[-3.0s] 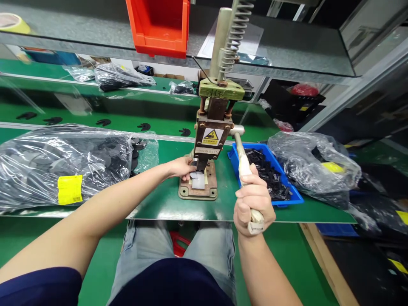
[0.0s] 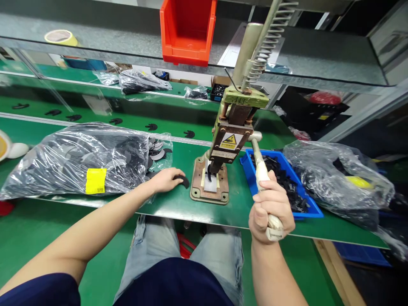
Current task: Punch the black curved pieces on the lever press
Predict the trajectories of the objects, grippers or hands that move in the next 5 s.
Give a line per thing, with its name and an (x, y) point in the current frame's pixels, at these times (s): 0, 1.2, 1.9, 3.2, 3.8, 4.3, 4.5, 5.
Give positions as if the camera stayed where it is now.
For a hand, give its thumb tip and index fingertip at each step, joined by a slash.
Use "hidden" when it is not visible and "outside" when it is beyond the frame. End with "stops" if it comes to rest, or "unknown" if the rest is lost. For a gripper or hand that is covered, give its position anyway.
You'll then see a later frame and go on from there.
tape-wrapped press lever: (262, 173) (261, 173) (262, 173) (261, 172) (320, 135) stops
black curved piece: (209, 173) (209, 173) (209, 173) (209, 173) (206, 172) (213, 199) (214, 203) (220, 206)
black curved piece: (183, 179) (201, 174) (202, 175) (202, 175) (198, 175) (202, 195) (204, 199) (207, 205)
left hand: (182, 181)/(185, 177) (208, 171)/(201, 170) (209, 172)/(202, 171) (209, 173)/(202, 171) (206, 171)/(196, 173) (213, 196)/(203, 197) (215, 198)/(203, 200) (219, 202)/(207, 202)
right hand: (258, 206)/(257, 209) (259, 207)/(257, 210) (259, 205)/(257, 209) (257, 205)/(258, 210) (281, 167)/(296, 151) (206, 197)/(209, 198) (209, 201)/(210, 201) unknown

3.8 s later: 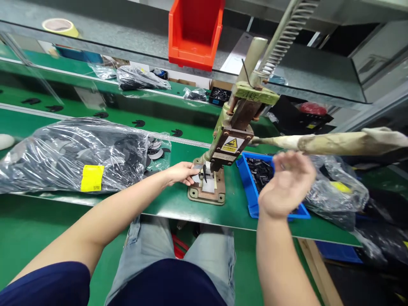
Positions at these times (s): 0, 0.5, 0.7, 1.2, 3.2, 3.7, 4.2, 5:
black curved piece: (205, 173) (212, 199) (213, 203) (219, 206) hidden hidden hidden hidden
black curved piece: (196, 176) (202, 195) (203, 199) (207, 205) hidden hidden hidden hidden
left hand: (205, 172)/(195, 173) (213, 196)/(202, 198) (215, 198)/(202, 200) (218, 203)/(207, 202) (187, 184)/(184, 190) (187, 189)/(184, 193) (190, 192)/(185, 196) (198, 199)/(197, 194)
right hand: (278, 171)/(291, 157) (205, 198)/(207, 198) (208, 202)/(208, 202) unknown

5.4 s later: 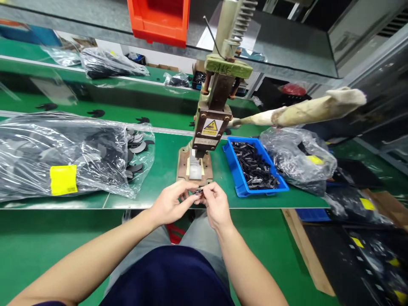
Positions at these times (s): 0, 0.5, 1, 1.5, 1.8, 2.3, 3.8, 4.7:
tape-wrapped press lever: (287, 116) (287, 116) (290, 116) (242, 155) stops
small black clip: (198, 192) (196, 190) (196, 161) stops
black curved piece: hidden hidden hidden hidden hidden (147, 141) (192, 160) (195, 160)
left hand: (194, 198)/(198, 189) (197, 191)/(192, 186) (192, 163)/(194, 164) (191, 162)/(192, 162) (146, 150)/(141, 140) (146, 143)/(148, 141) (198, 162)/(192, 162) (142, 145)/(141, 143)
right hand: (204, 187)/(203, 192) (201, 188)/(199, 185) (288, 110)/(288, 109) (235, 185)/(237, 192) (237, 182)/(237, 189) stops

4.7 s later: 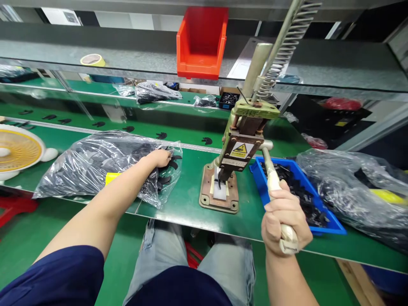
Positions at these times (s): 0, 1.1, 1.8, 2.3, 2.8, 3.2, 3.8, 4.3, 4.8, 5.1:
tape-wrapped press lever: (274, 183) (274, 184) (273, 183) (272, 181) (322, 145) (329, 148) stops
small black clip: (221, 180) (221, 180) (221, 180) (221, 180) (219, 180) (214, 185) (220, 212) (221, 213) (227, 218) (238, 211)
black curved piece: (219, 178) (219, 178) (219, 178) (219, 178) (219, 180) (212, 184) (217, 215) (216, 207) (222, 221) (231, 212)
black curved piece: (172, 162) (206, 174) (211, 180) (210, 181) (211, 181) (206, 185) (209, 210) (213, 213) (219, 221) (227, 212)
left hand: (170, 160)/(170, 158) (209, 173)/(201, 173) (214, 180)/(211, 178) (216, 181)/(207, 179) (217, 180)/(211, 178) (215, 184)/(204, 184) (220, 209)/(206, 208) (215, 207)/(207, 205) (223, 214)/(216, 210) (216, 205)/(208, 208)
right hand: (269, 212)/(270, 220) (269, 213)/(269, 220) (269, 214)/(268, 220) (270, 214)/(268, 220) (323, 137)/(339, 112) (239, 192)/(243, 185) (214, 210)/(215, 210) (218, 217)/(218, 212) (229, 222)/(225, 217) (243, 210)/(238, 207)

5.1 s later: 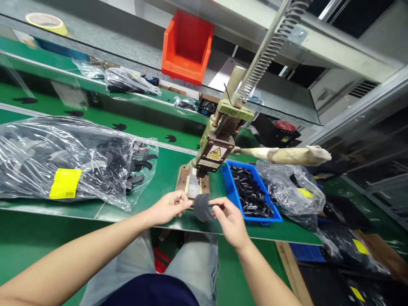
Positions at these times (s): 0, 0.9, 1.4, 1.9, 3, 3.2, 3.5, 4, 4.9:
tape-wrapped press lever: (277, 155) (277, 155) (277, 155) (277, 155) (278, 156) (280, 158) (243, 182) stops
small black clip: hidden hidden hidden (201, 212) (190, 180) (194, 180) stops
black curved piece: hidden hidden hidden hidden hidden hidden hidden (154, 154) (169, 165)
left hand: (191, 201)/(183, 205) (176, 200)/(170, 206) (177, 202)/(171, 206) (195, 220)/(200, 209) (185, 180)/(187, 180) (188, 182)/(192, 181) (190, 181)/(194, 183) (155, 158)/(154, 153) (168, 169)/(172, 164)

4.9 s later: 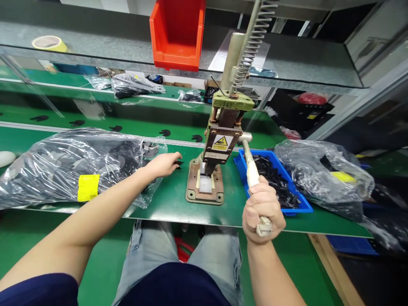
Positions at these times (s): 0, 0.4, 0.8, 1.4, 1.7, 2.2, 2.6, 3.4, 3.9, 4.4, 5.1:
tape-wrapped press lever: (252, 173) (252, 173) (253, 175) (255, 174) (253, 173) (251, 172) (250, 172) (251, 172) (290, 145) (296, 133) (296, 133)
small black clip: (206, 175) (206, 175) (206, 175) (206, 175) (206, 175) (206, 175) (206, 175) (206, 175) (205, 175) (200, 189) (204, 202)
black curved piece: (178, 162) (188, 173) (201, 175) (203, 173) (205, 176) (204, 173) (204, 173) (204, 173) (204, 174) (196, 189) (201, 196)
black curved piece: hidden hidden hidden hidden hidden (159, 161) (180, 163) (197, 175) (197, 175) (188, 188) (198, 203)
left hand: (178, 165)/(181, 160) (194, 169)/(187, 173) (206, 171)/(201, 173) (206, 171)/(202, 173) (196, 172)/(198, 175) (156, 167)/(161, 160) (185, 165)/(178, 166) (202, 172)/(195, 174) (203, 172)/(197, 175) (194, 185)/(185, 189) (201, 198)/(187, 206)
right hand: (249, 206)/(249, 213) (250, 206)/(250, 214) (249, 207)/(250, 214) (251, 206)/(251, 214) (249, 205)/(250, 212) (249, 204)/(250, 211) (249, 205)/(249, 212) (249, 205)/(251, 213) (294, 160)/(315, 128) (207, 195)/(210, 186) (203, 206)/(202, 201)

